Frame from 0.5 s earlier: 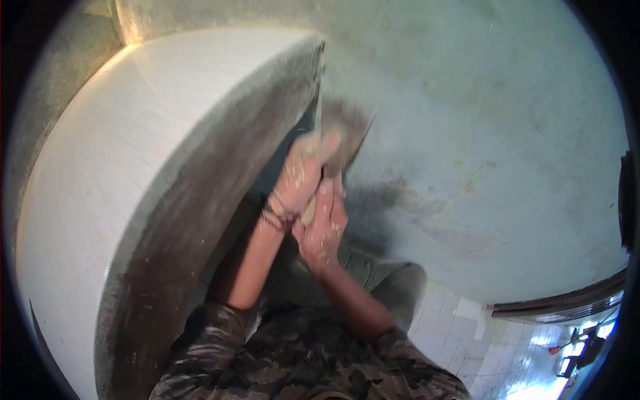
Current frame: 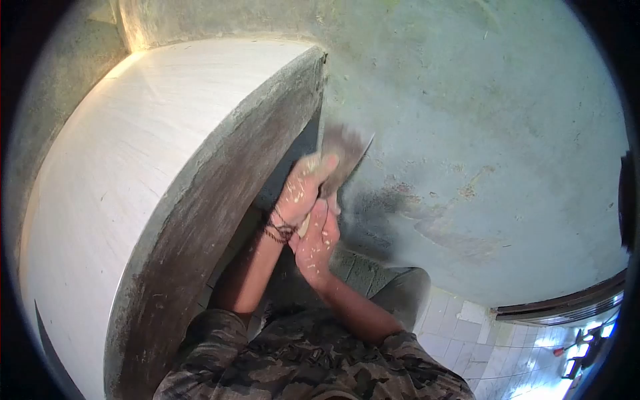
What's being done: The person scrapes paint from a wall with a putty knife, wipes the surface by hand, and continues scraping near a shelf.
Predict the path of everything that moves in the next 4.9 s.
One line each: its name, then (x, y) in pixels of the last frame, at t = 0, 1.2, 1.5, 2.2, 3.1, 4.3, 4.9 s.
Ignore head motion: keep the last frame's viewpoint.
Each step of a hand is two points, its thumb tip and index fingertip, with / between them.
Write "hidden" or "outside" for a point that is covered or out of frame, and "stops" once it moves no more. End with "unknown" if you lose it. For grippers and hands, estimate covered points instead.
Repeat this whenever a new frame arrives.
metal putty knife: (335, 175) (338, 188) (336, 188) (339, 187) (339, 162) (341, 171) (340, 169)
left hand: (336, 152)/(342, 168) (336, 172)/(340, 188) (335, 175)/(338, 189) (338, 173)/(340, 190) (336, 147)/(341, 167) stops
right hand: (323, 201)/(308, 209) (332, 216)/(315, 214) (330, 217)/(315, 213) (326, 219)/(316, 212) (327, 201)/(315, 194) (333, 202)/(316, 198) (327, 204)/(318, 197)

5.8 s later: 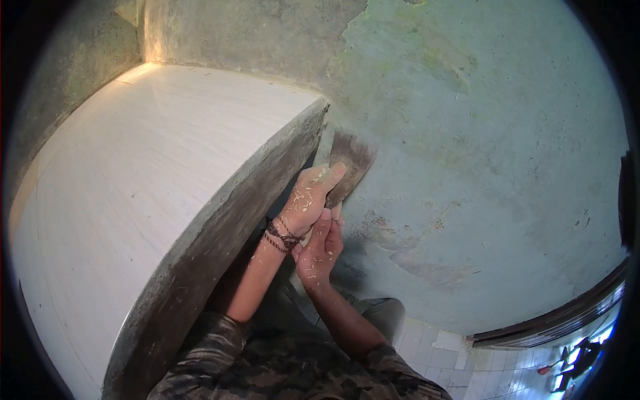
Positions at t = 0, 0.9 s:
metal putty knife: (341, 183) (340, 200)

